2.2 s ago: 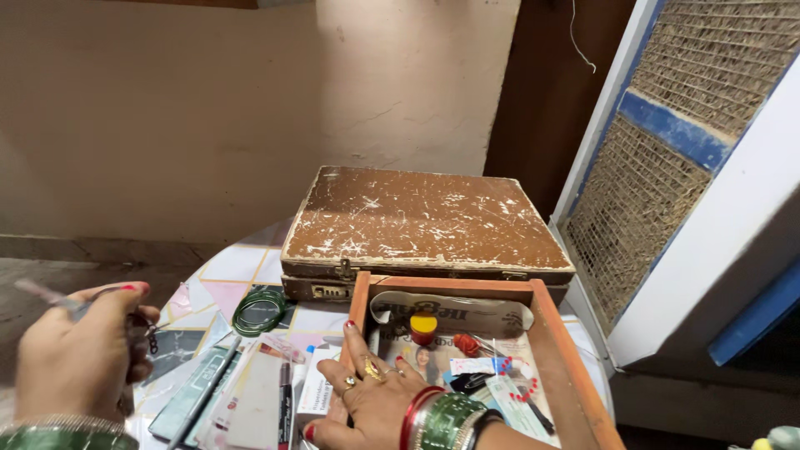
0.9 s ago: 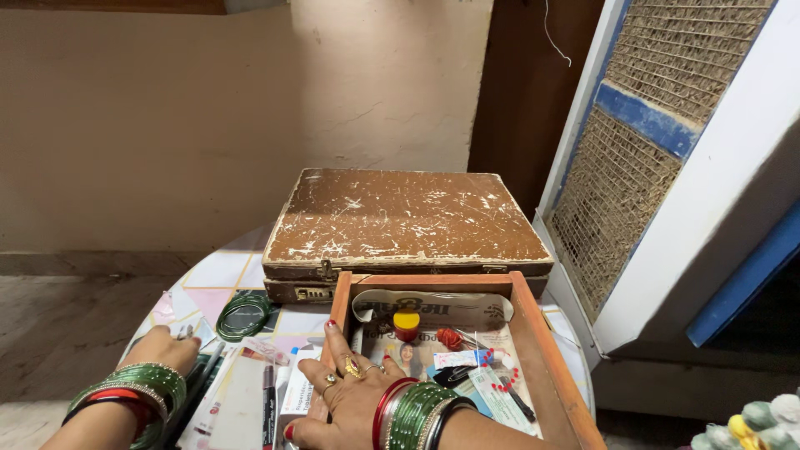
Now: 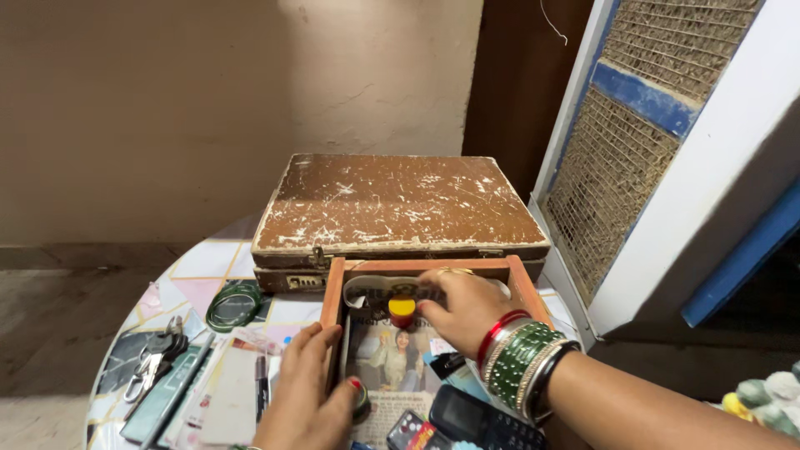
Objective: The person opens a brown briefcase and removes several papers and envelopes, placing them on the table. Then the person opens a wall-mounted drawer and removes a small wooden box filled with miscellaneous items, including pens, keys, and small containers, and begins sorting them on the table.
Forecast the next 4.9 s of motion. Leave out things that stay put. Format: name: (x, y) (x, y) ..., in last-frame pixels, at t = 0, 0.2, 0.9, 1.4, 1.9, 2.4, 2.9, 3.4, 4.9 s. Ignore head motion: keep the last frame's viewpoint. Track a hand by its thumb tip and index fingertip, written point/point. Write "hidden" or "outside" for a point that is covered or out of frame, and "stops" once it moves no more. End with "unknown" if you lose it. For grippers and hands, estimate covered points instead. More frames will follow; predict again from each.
small red jar with yellow lid: (401, 311) (401, 311) (389, 328) (352, 324) (153, 332) (128, 398) (135, 379) (121, 384) (121, 384)
small black and red packet: (418, 435) (418, 435) (418, 435) (418, 435) (418, 435) (418, 435) (418, 435) (418, 435) (377, 340)
left hand: (351, 381)/(333, 323) (359, 399)/(332, 326) (364, 395)/(340, 331) (339, 366)/(310, 307) (174, 340)/(150, 322) (136, 408)/(113, 390) (153, 383)/(125, 349) (303, 354)/(288, 303) (347, 358)/(335, 331)
right hand: (421, 305)/(419, 285) (435, 305)/(438, 284) (392, 347)/(399, 332) (356, 340)/(373, 317) (271, 405)/(290, 354) (287, 416)/(308, 374) (290, 420)/(310, 372) (397, 330)/(405, 326) (368, 363)/(372, 305)

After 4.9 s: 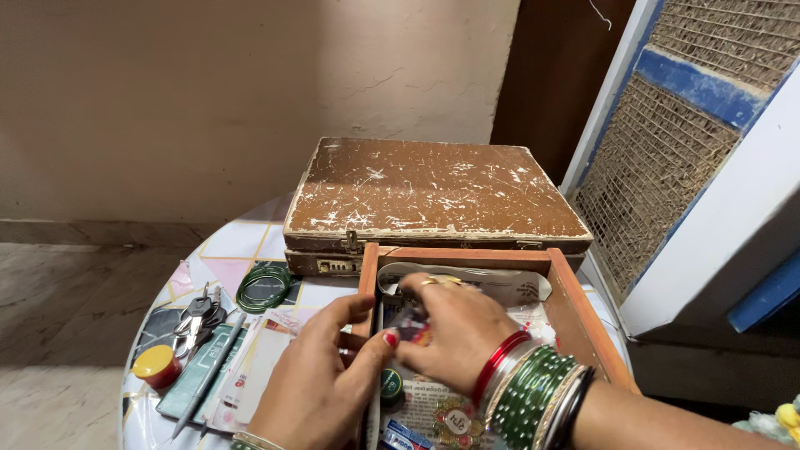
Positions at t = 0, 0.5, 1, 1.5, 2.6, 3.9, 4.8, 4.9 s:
small black and red packet: (412, 326) (284, 334) (276, 376) hidden hidden hidden hidden hidden
small round green-lidded jar: (390, 386) (389, 383) (388, 381) (403, 336) (301, 351) stops
small blue and white box: (406, 437) (406, 437) (406, 437) (406, 437) (404, 430) (289, 320) (264, 331) hidden
black keypad mobile phone: (520, 373) (520, 373) (520, 373) (520, 373) (520, 373) (531, 412) (487, 388) (452, 370)
left hand: (382, 345)/(368, 315) (260, 301)/(257, 287) (266, 341)/(254, 316) (306, 317)/(292, 294) (304, 351)/(296, 327) (283, 346)/(261, 331) (298, 316)/(271, 296) (321, 319)/(307, 302)
right hand: (405, 350)/(407, 290) (351, 351)/(359, 284) (400, 398)/(398, 357) (394, 358)/(397, 321) (420, 446)/(423, 408) (461, 348)/(473, 315) (459, 369)/(486, 338) (425, 344)/(458, 324)

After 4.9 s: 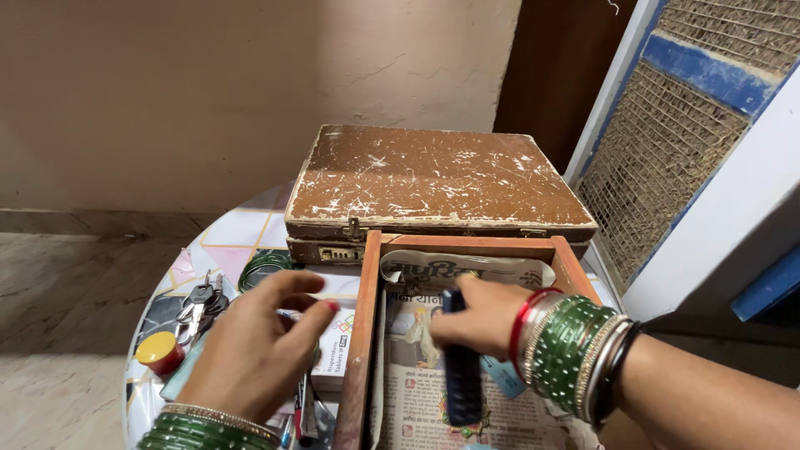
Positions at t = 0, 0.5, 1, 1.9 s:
black keypad mobile phone: (460, 360) (290, 291) (326, 332) hidden
left hand: (327, 310)/(312, 293) (304, 291)/(290, 275) (330, 340)/(310, 307) (370, 321)/(354, 295)
right hand: (431, 335)/(464, 315) (351, 307)/(369, 261) (356, 374)/(363, 302) (431, 384)/(454, 354)

